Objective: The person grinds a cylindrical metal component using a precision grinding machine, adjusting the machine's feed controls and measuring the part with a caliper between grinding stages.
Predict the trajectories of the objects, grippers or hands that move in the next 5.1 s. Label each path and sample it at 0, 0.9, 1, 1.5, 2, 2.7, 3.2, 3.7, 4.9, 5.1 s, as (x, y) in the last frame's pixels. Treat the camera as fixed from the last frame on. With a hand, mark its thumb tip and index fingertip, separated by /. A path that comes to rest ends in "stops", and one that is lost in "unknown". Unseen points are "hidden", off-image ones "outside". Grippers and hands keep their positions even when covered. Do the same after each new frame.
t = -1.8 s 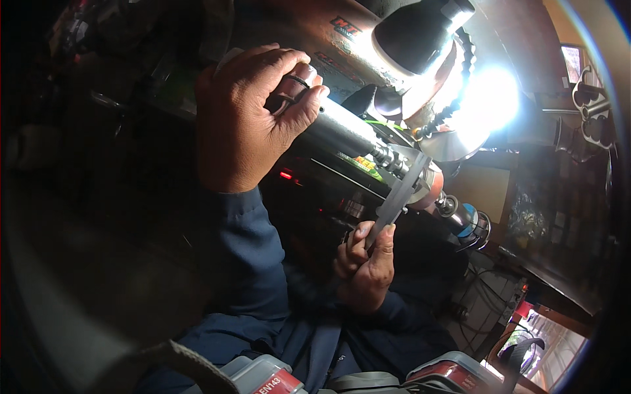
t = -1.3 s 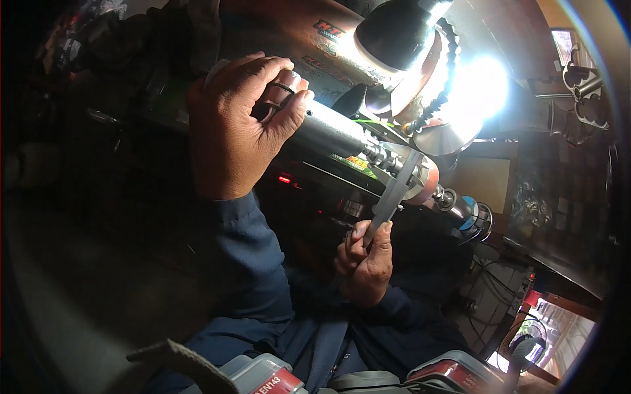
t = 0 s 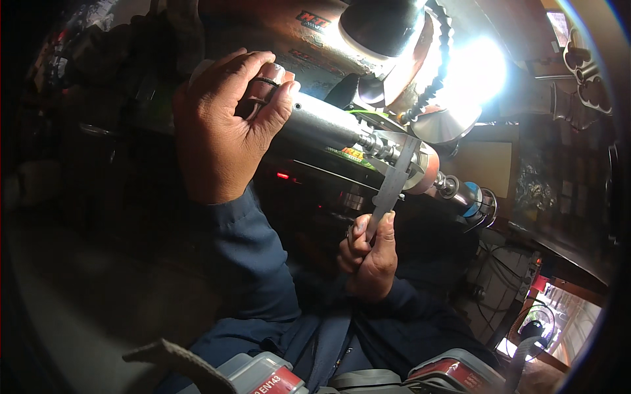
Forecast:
steel vernier caliper: (392, 184) (393, 184) (393, 184) (393, 185) (463, 208) (509, 200) (502, 221) (502, 241) (427, 209) (416, 198)
left hand: (294, 83)/(273, 59) (289, 81)/(268, 60) (297, 83)/(278, 60) (293, 84)/(273, 59) (285, 86)/(268, 59) (276, 84)/(265, 57) (278, 81)/(265, 57) (302, 81)/(289, 59) (250, 81)/(255, 56) (282, 86)/(271, 60)

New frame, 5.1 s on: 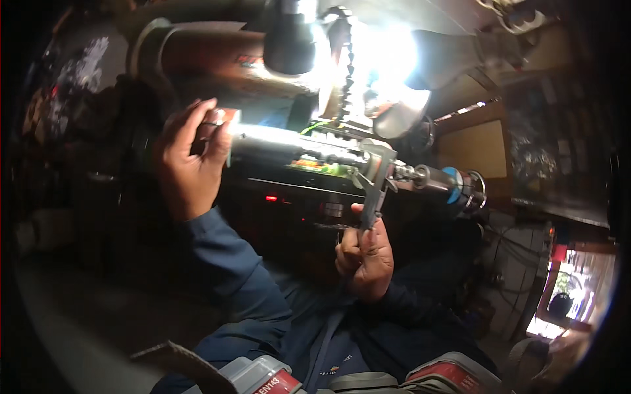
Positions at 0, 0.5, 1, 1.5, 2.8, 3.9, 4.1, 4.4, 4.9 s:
steel vernier caliper: (375, 192) (351, 187) (352, 187) (353, 190) (356, 188) (356, 189) (368, 196) (387, 207) (528, 244)
left hand: (225, 123)/(212, 104) (225, 122)/(206, 103) (228, 124)/(207, 105) (228, 125)/(208, 105) (227, 125)/(206, 105) (226, 123)/(208, 104) (227, 124)/(211, 103) (226, 123)/(211, 105) (173, 117)/(174, 104)
right hand: (376, 229)/(356, 207) (353, 218)/(330, 201) (355, 215)/(321, 220) (358, 215)/(326, 226) (364, 213)/(332, 231) (364, 215)/(334, 233) unknown

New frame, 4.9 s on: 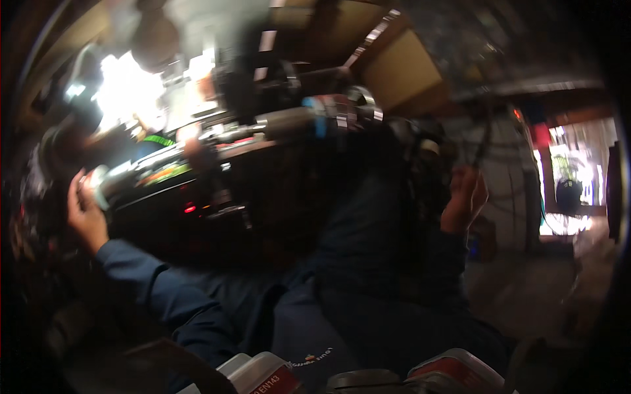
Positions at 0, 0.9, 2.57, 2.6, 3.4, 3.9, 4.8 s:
steel camshaft in red-collared fixture: (197, 150) (197, 150) (210, 147) (210, 147) (207, 142) (208, 141) (188, 146)
left hand: (83, 182)/(82, 172) (82, 156)/(80, 155) (99, 143)/(93, 144) (100, 142)/(94, 143) (103, 139)/(95, 137) (97, 143)/(88, 138) (100, 149)/(92, 150)
right hand: (476, 172)/(454, 174) (440, 180)/(443, 175) (257, 216)/(254, 193) (268, 215)/(262, 187) (360, 126)/(362, 118) (358, 128)/(361, 120) (370, 98)/(376, 80)

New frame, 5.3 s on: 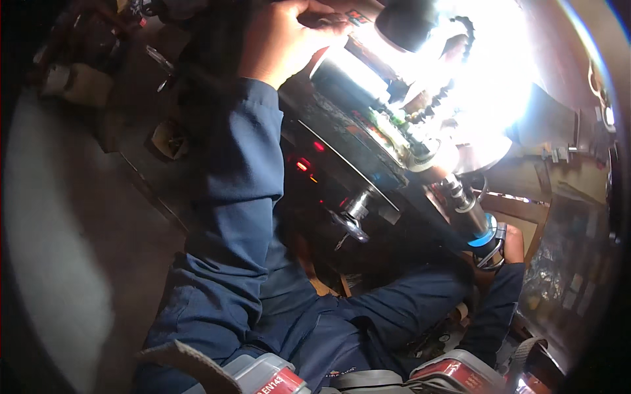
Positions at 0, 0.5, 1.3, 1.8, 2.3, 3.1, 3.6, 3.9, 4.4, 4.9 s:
steel camshaft in red-collared fixture: (436, 161) (433, 158) (436, 161) (440, 171) (440, 168) (445, 165) (447, 167) (449, 167) (442, 168) (432, 155)
left hand: (341, 25)/(329, 13) (337, 24)/(331, 15) (345, 23)/(330, 14) (337, 23)/(330, 12) (334, 19)/(320, 12) (327, 19)/(314, 10) (326, 18)/(316, 11) (325, 17)/(318, 10) (332, 17)/(322, 12) (338, 17)/(324, 11)
right hand: (503, 223)/(496, 230) (495, 221)/(493, 232) (513, 246)/(512, 240) (491, 260)/(489, 256) (483, 244)/(493, 244) (475, 244)/(485, 247) (479, 262)/(495, 261) (504, 253)/(510, 243) (503, 221)/(495, 231) (507, 222)/(501, 226)

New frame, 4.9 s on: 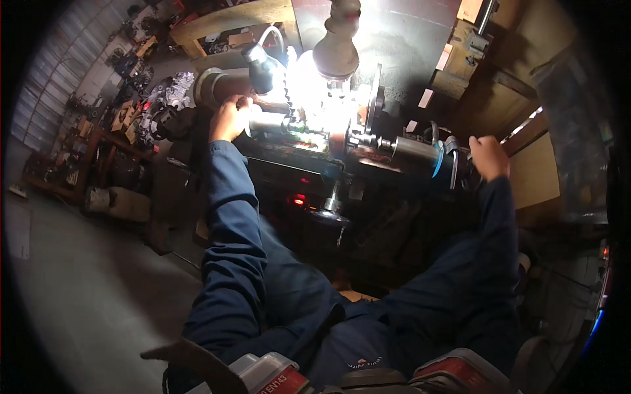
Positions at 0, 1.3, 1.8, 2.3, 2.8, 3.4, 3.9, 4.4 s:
chrome spoked handwheel: (471, 164) (473, 202) stops
steel camshaft in red-collared fixture: (339, 135) (327, 175) stops
left hand: (247, 98)/(244, 99) (308, 225)/(308, 222) (332, 225)/(332, 221) (332, 231)/(343, 226) (327, 223)/(323, 212) (337, 241)/(341, 241) (339, 233)/(345, 225) (325, 223)/(325, 217)
right hand: (473, 138)/(479, 148) (447, 164)/(445, 164) (445, 140)/(442, 135) (436, 165)/(435, 165) (439, 140)/(435, 142) (436, 157)/(437, 162) (441, 153)/(441, 159) (440, 168)/(433, 162)

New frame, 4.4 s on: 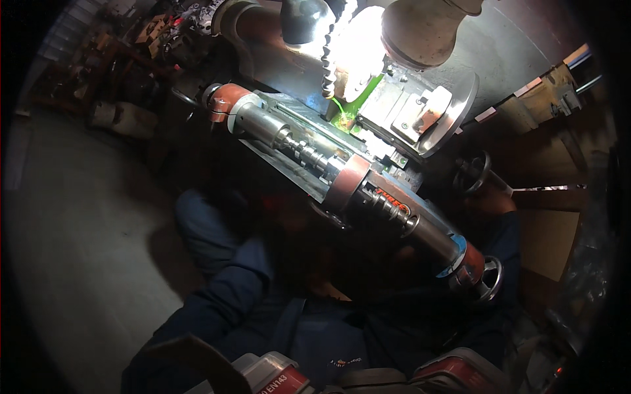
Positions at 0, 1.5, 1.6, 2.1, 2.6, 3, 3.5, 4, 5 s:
segmented flexible coolant hose: (329, 51) (329, 51) (329, 51) (334, 42) (382, 52) (382, 54) (378, 56) (387, 53) (392, 55)
left hand: (327, 216)/(330, 207) (278, 212)/(275, 214) (255, 141)/(254, 128) (338, 92)/(322, 76) (391, 97)/(371, 85) (395, 94)/(373, 87) (387, 93)/(365, 89) (404, 79)/(387, 88) (402, 73)/(394, 82)
right hand: (471, 200)/(467, 189) (480, 187)/(480, 166) (481, 188)/(481, 167) (478, 184)/(476, 165) stops

